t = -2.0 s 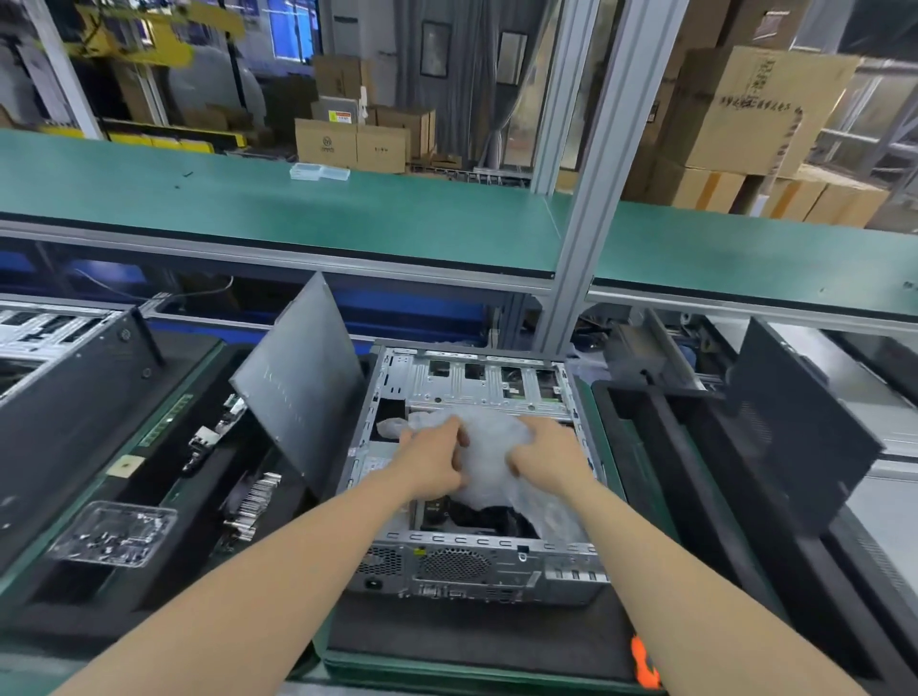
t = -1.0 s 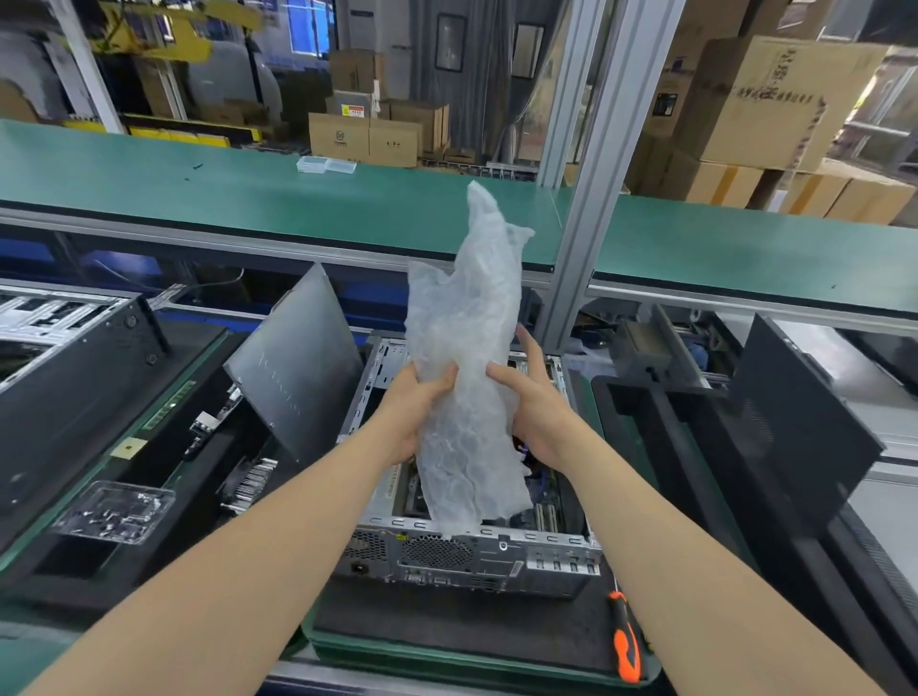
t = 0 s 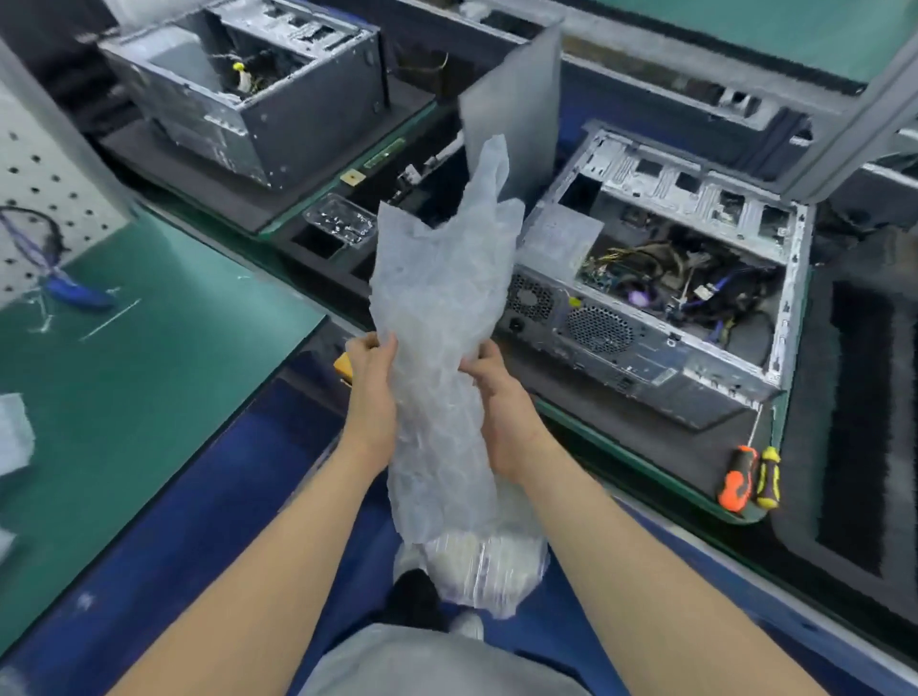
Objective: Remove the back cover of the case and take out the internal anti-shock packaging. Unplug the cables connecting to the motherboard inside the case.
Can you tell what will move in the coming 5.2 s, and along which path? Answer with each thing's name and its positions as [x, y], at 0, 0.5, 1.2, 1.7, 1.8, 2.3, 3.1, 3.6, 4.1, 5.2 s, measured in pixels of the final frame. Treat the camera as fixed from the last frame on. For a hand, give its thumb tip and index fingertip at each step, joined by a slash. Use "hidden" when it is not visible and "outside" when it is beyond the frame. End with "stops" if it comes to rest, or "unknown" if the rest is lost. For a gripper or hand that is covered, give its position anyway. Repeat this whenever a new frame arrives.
translucent white air-cushion packaging: [438, 344] [259, 484] outside outside outside outside outside hidden hidden hidden
left hand: [390, 335]/[393, 344] [239, 502]/[221, 486] outside outside outside outside [74, 439]/[77, 437] [490, 424]/[495, 429] [647, 353]/[654, 359] [711, 278]/[717, 278]
right hand: [452, 365]/[453, 336] [287, 474]/[298, 462] outside outside outside outside [89, 434]/[79, 433] [519, 432]/[508, 428] [701, 364]/[689, 358] [752, 272]/[729, 281]

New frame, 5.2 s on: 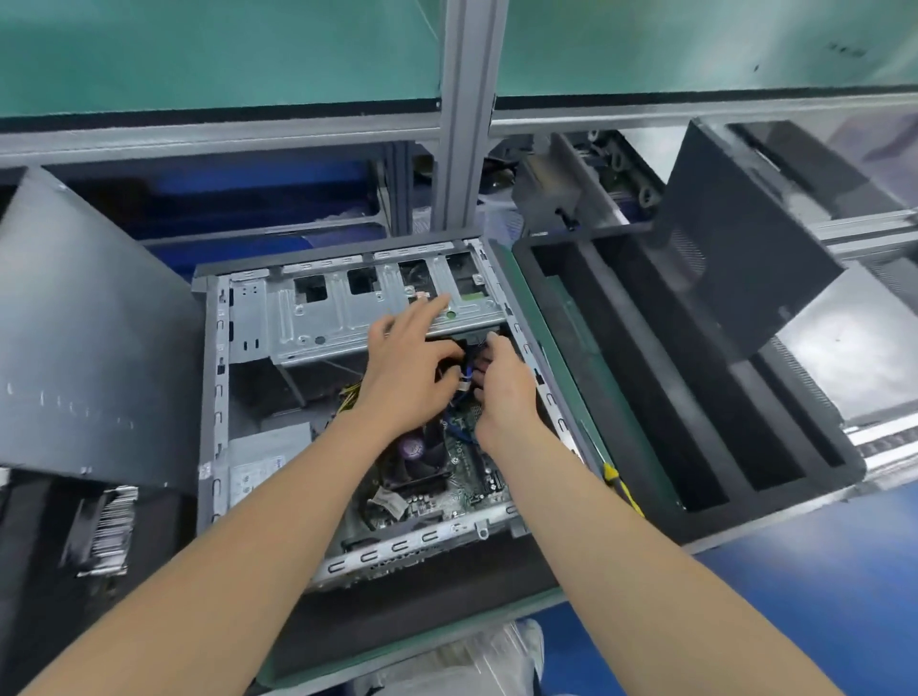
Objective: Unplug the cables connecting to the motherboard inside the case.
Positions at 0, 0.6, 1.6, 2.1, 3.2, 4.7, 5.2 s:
bundle of black and blue internal cables: [465, 377] [471, 366] [469, 367] [465, 374] [472, 401] [459, 388] [457, 386]
left hand: [458, 370]/[462, 362] [472, 369]/[459, 373] [470, 381]/[459, 380] [471, 386]/[458, 384] [451, 438]/[466, 403] [465, 413]/[451, 395] [459, 408]/[459, 386]
right hand: [486, 338]/[472, 347] [484, 334]/[472, 339] [472, 334]/[466, 348] [479, 346]/[468, 356] [472, 445]/[455, 444] [473, 404]/[486, 423] [489, 396]/[481, 379]

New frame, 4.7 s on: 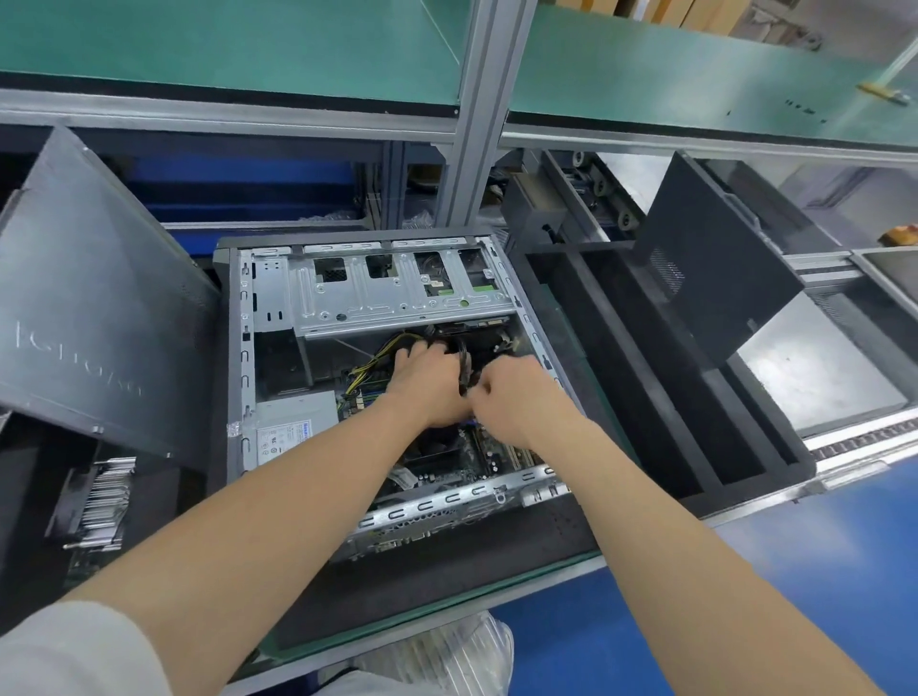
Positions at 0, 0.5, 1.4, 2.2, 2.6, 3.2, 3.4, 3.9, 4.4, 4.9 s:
left hand: [474, 397]/[457, 382] [465, 394]/[464, 374] [466, 400]/[470, 380] [463, 407]/[449, 386] stops
right hand: [485, 385]/[497, 404] [491, 385]/[482, 370] [495, 362]/[482, 350] [490, 367]/[478, 349] [489, 362]/[474, 345] [489, 363]/[475, 346] [491, 363]/[479, 351] [500, 360]/[492, 364] [498, 361]/[485, 350] [498, 364]/[487, 355]

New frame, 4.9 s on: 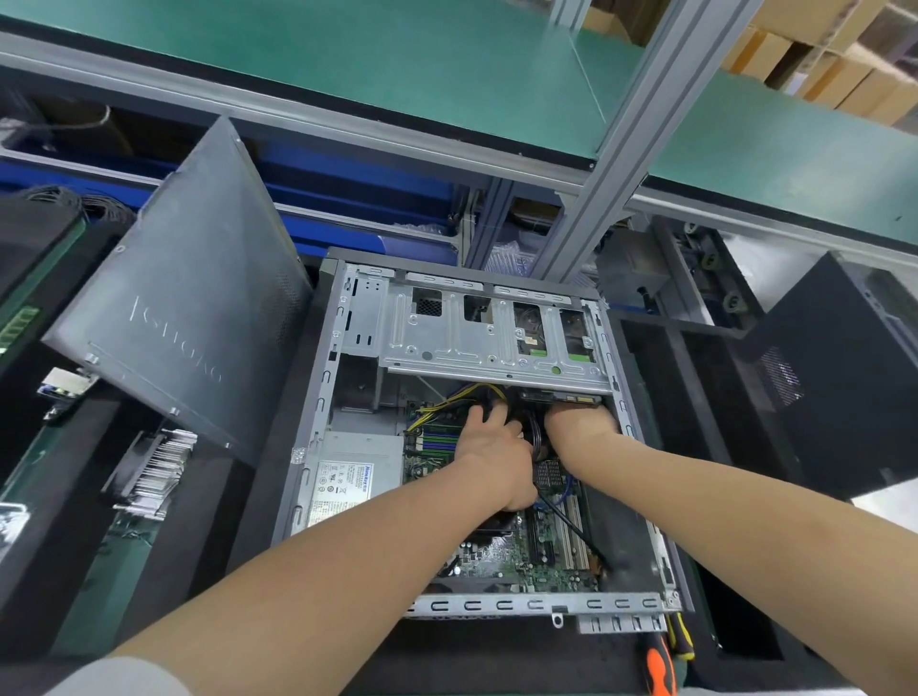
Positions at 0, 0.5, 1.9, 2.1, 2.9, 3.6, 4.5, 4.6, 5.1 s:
bundle of black and blue internal cables: [536, 435] [534, 432] [535, 447] [534, 448] [536, 440] [531, 442] [541, 455] stops
left hand: [521, 480]/[512, 446] [520, 482]/[510, 445] [533, 484]/[541, 445] [531, 486]/[515, 448] [524, 487]/[515, 442] [519, 465]/[517, 462] [538, 505]/[537, 462] [534, 502]/[554, 467] [513, 495]/[513, 456]

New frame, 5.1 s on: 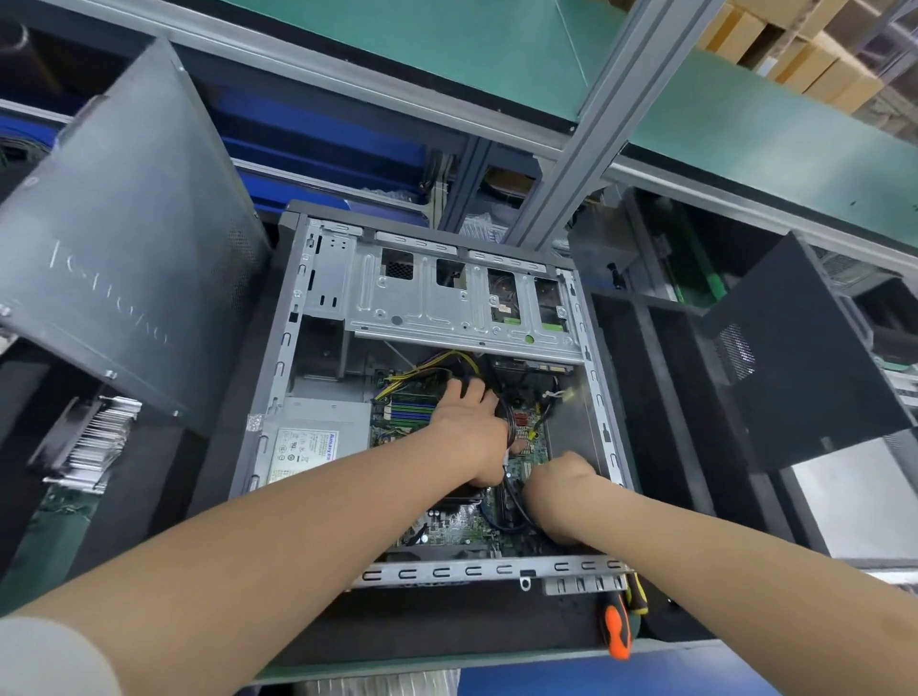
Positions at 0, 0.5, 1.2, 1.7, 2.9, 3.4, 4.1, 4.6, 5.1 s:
bundle of black and blue internal cables: [509, 431] [510, 430] [504, 418] [498, 424] [493, 423] [496, 422] [476, 390] [459, 383] [468, 382]
left hand: [483, 464]/[484, 427] [488, 465]/[484, 424] [515, 446]/[507, 423] [504, 452]/[511, 428] [503, 443]/[512, 408] [504, 445]/[511, 411] [458, 393]/[455, 392] [425, 414]/[422, 370] [467, 423]/[459, 385]
right hand: [553, 512]/[538, 490] [567, 508]/[554, 495] [534, 443]/[532, 425] [499, 535]/[515, 534] [501, 515]/[503, 518] [497, 517]/[505, 516] [520, 486]/[522, 483] [510, 405]/[505, 397] [499, 387]/[494, 384]

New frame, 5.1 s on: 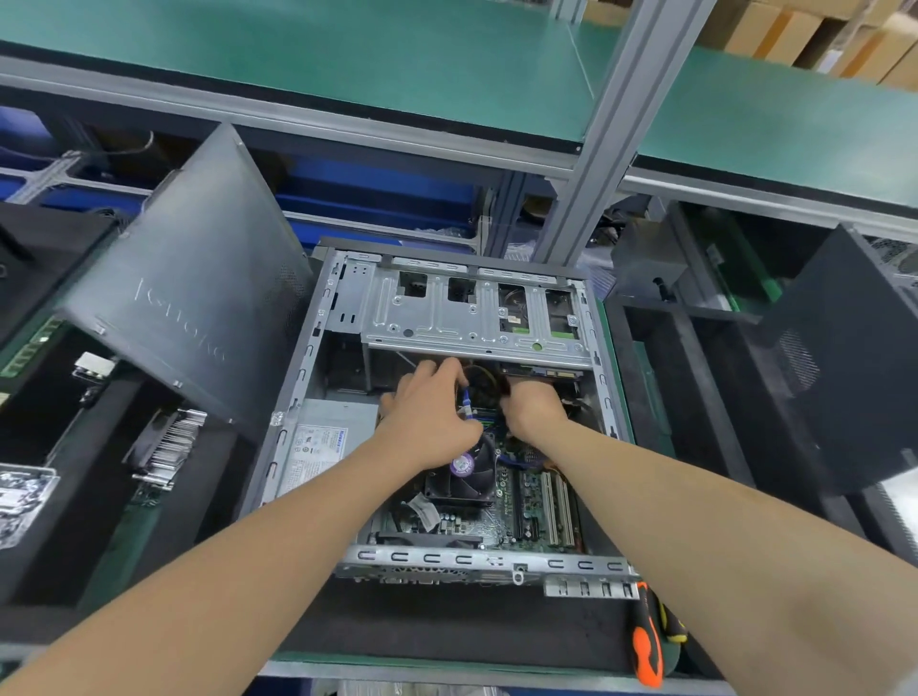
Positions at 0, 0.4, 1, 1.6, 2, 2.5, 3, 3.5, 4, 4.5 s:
bundle of black and blue internal cables: [482, 390] [480, 393] [482, 388] [483, 387] [476, 397] [469, 401] [472, 405] [468, 400] stops
left hand: [474, 426]/[468, 391] [504, 446]/[478, 386] [512, 428]/[469, 392] [511, 430]/[469, 388] [495, 435]/[461, 399] [479, 434]/[457, 410] [489, 429]/[459, 401] [487, 428]/[455, 400] [484, 430]/[451, 401] [481, 439]/[452, 411]
right hand: [516, 396]/[514, 395] [506, 396]/[506, 396] [506, 393]/[501, 386] [516, 391]/[495, 367] [497, 378]/[502, 387] [502, 398]/[501, 396] [493, 397]/[485, 367] [489, 390]/[480, 362] [474, 385]/[479, 389] [487, 399]/[486, 391]

